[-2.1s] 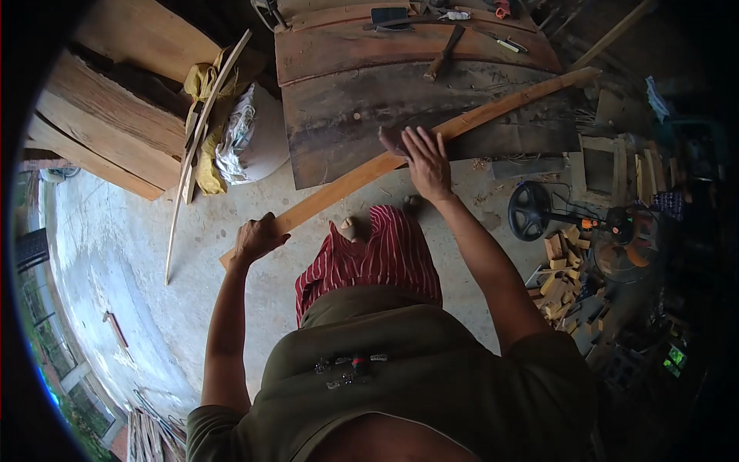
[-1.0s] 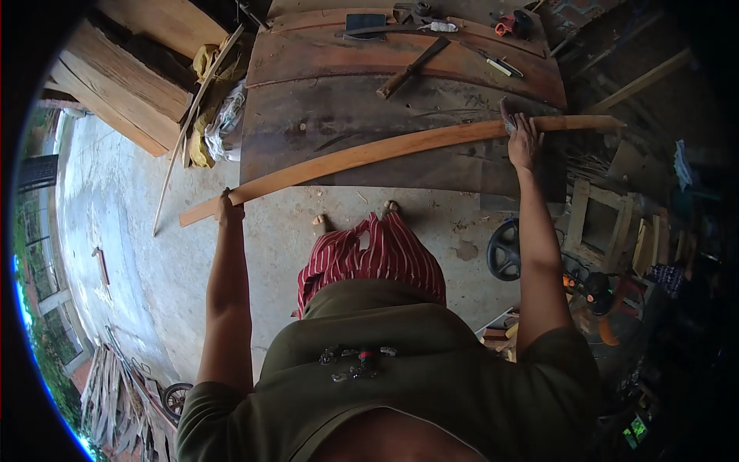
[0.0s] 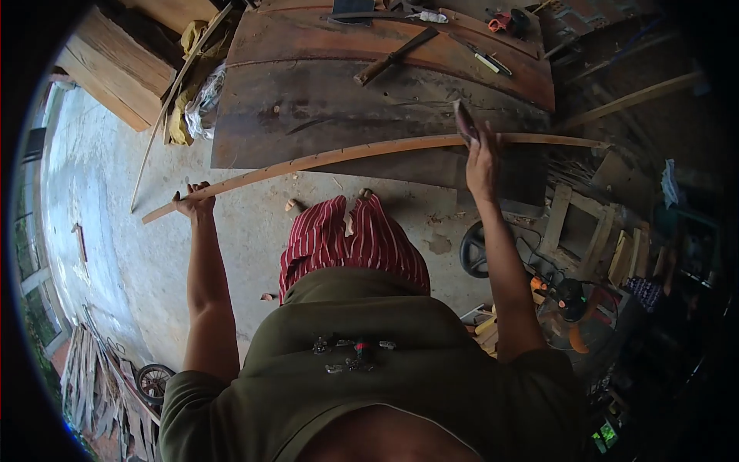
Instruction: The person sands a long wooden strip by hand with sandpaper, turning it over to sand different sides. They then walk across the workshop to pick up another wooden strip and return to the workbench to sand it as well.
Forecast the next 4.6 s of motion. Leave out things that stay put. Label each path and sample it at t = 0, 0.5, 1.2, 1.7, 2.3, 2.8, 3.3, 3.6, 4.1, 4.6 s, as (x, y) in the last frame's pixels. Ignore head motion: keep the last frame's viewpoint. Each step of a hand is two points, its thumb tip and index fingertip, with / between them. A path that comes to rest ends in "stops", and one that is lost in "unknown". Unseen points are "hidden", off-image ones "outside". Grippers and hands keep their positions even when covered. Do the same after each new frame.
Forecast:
long wooden strip with cross cuts: (367, 150) (328, 159) (318, 162) (339, 155) (347, 163) (346, 162) (349, 162) (352, 160) (352, 152) (346, 154)
reddish-brown sandpaper with white backing: (465, 124) (349, 158) (295, 159) (248, 190) (329, 173) (468, 130) (323, 174) (470, 130) (478, 119) (360, 158)
left hand: (175, 192)/(189, 185) (183, 192)/(189, 196) (191, 192)/(197, 193) (188, 190)/(194, 190) (177, 206)/(187, 203) (185, 196)/(197, 200) (216, 188)/(232, 186) (209, 195)/(221, 189) (209, 186)/(220, 188) (198, 187)/(209, 186)
right hand: (475, 139)/(478, 121) (376, 169)/(362, 144) (314, 172)/(306, 148) (271, 195)/(258, 177) (353, 190)/(342, 163) (468, 146)/(478, 130) (352, 184)/(339, 160) (470, 146)/(477, 127) (484, 132)/(489, 116) (383, 170)/(374, 146)

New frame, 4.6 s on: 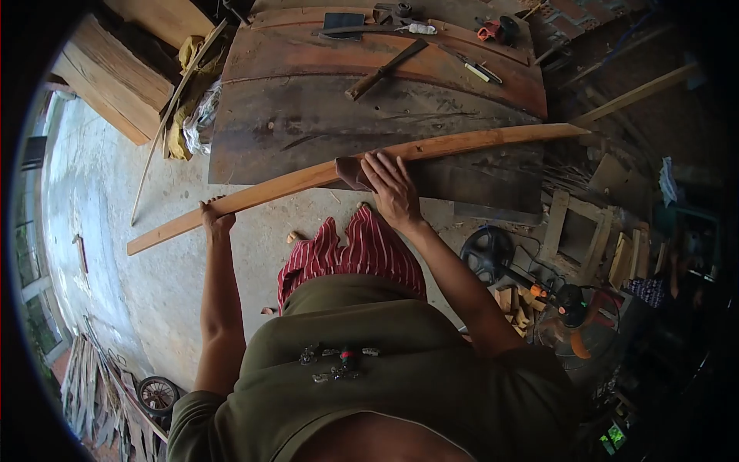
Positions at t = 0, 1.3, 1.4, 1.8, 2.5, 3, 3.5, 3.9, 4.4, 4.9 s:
long wooden strip with cross cuts: (341, 169) (339, 163) (333, 171) (286, 184) (277, 186) (304, 173) (278, 183) (264, 190) (216, 207) (198, 213)
reddish-brown sandpaper with white backing: (352, 173) (391, 141) (441, 122) (292, 184) (239, 203) (284, 191) (281, 190) (301, 165) (181, 224) (134, 260)
left hand: (196, 203)/(207, 202) (183, 216)/(195, 213) (194, 211)/(203, 211) (193, 213)/(208, 211) (178, 231)/(189, 225) (181, 225)/(190, 222) (179, 227)/(189, 225) (131, 249)/(142, 242) (129, 239)/(145, 235) (118, 245)/(142, 239)
right hand: (376, 184)/(366, 161) (408, 158)/(404, 131) (450, 135)/(452, 116) (312, 197)/(299, 172) (261, 209)/(246, 188) (310, 187)/(303, 161) (305, 189)/(298, 162) (309, 184)/(316, 161) (194, 225)/(182, 204) (143, 251)/(133, 238)

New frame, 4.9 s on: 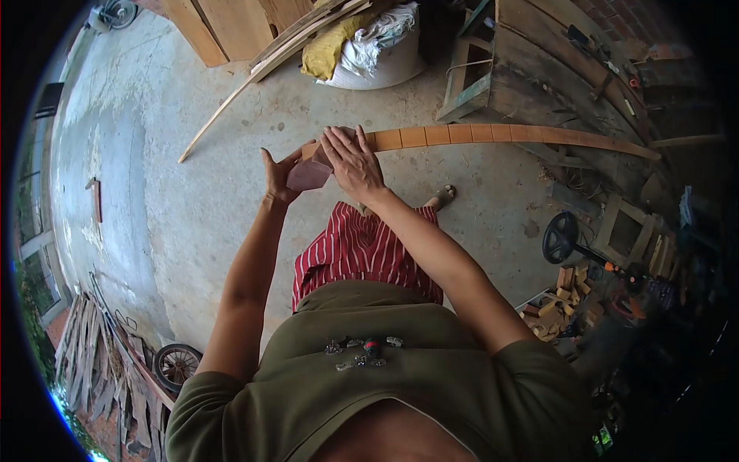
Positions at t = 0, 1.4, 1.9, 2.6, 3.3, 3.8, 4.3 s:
long wooden strip with cross cuts: (497, 133) (529, 134) (517, 135) (557, 130) (561, 132) (558, 123) (585, 131)
reddish-brown sandpaper with white backing: (311, 172) (472, 133) (559, 126) (567, 109) (594, 132) (606, 133) (629, 145)
left hand: (260, 146)/(315, 146) (431, 152)/(430, 129) (379, 161)/(372, 145) (492, 131)/(502, 101) (509, 132)/(515, 112) (504, 112)/(509, 91) (570, 123)/(569, 114)
right hand: (337, 160)/(325, 135) (484, 147)/(498, 120) (568, 137)/(580, 120) (569, 121)/(581, 107) (601, 144)/(611, 132) (610, 146)/(621, 136) (629, 157)/(638, 147)

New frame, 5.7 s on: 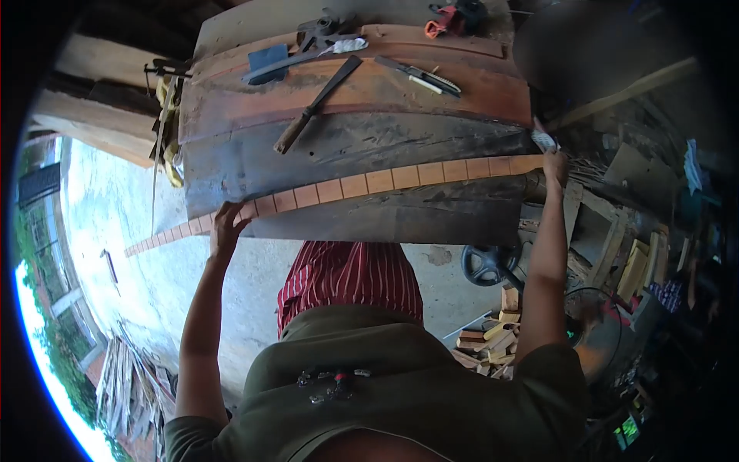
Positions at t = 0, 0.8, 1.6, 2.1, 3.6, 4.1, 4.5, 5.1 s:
long wooden strip with cross cuts: (323, 192) (291, 198) (237, 211) (279, 250) (404, 294) (318, 286) (322, 296) (328, 308)
reddish-brown sandpaper with white backing: (543, 139) (577, 136) (478, 156) (571, 209) hidden hidden hidden (604, 207)
left hand: (248, 220)/(243, 202) (248, 222)/(241, 201) (169, 215)/(178, 222) (154, 262)/(162, 258) (236, 347)/(237, 353) (238, 307)/(242, 313) unknown
right hand: (552, 148)/(553, 154) (571, 147)/(573, 145) (485, 170)/(499, 161) (555, 212)/(548, 207) (598, 181)/(586, 168) (545, 161)/(535, 157) unknown

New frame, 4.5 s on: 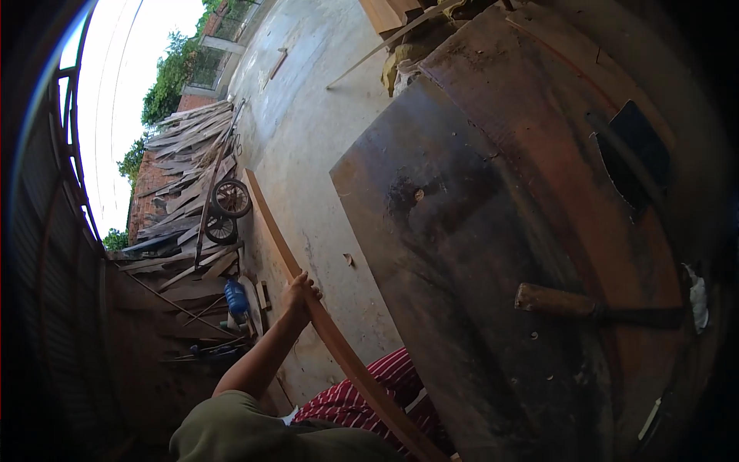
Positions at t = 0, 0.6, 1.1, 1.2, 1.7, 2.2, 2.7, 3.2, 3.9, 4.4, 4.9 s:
long wooden strip with cross cuts: (362, 393) (358, 389) outside outside outside (464, 402) (501, 344) (503, 355) (502, 358) (481, 354) (414, 278)
reddish-brown sandpaper with white backing: hidden hidden hidden hidden hidden hidden (528, 365) outside outside outside outside
dark folded sandpaper: (633, 156) (633, 156) (633, 156) (633, 156) (633, 156) (633, 156) (633, 156) (633, 156) (633, 156) (633, 156) (626, 125)

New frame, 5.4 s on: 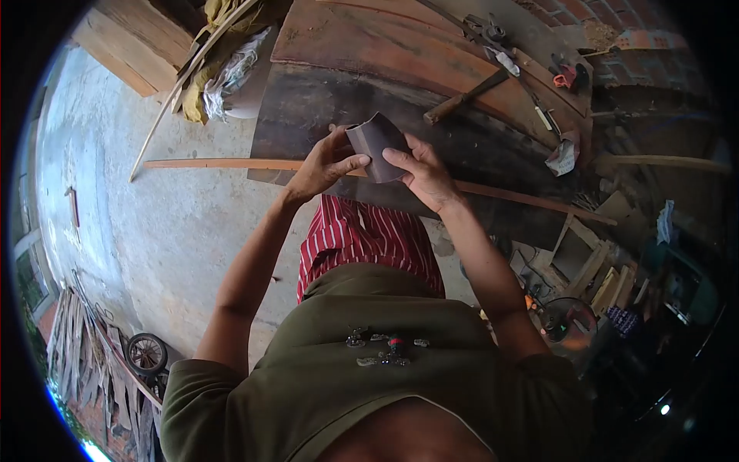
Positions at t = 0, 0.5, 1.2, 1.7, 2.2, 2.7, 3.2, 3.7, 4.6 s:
long wooden strip with cross cuts: (381, 174) (447, 185) (460, 183) (443, 181) (447, 195) (450, 196) (468, 203) (479, 203) (480, 203)
dark folded sandpaper: (379, 147) (436, 185) (544, 200) (518, 202) (480, 213) (511, 216) (548, 214) (574, 221) (591, 229)
left hand: (366, 160)/(361, 125) (386, 190)/(392, 164) (385, 178)/(388, 167) (306, 177)/(319, 158) (373, 192)/(383, 166) (391, 192)/(400, 172) (434, 208)/(449, 188) stops
right hand: (388, 153)/(377, 136) (434, 201)/(441, 175) (537, 210)/(552, 193) (518, 215)/(526, 197) (491, 231)/(500, 210) (513, 234)/(527, 218) (548, 231)/(560, 219) (571, 234)/(581, 223) (585, 233)/(594, 230)

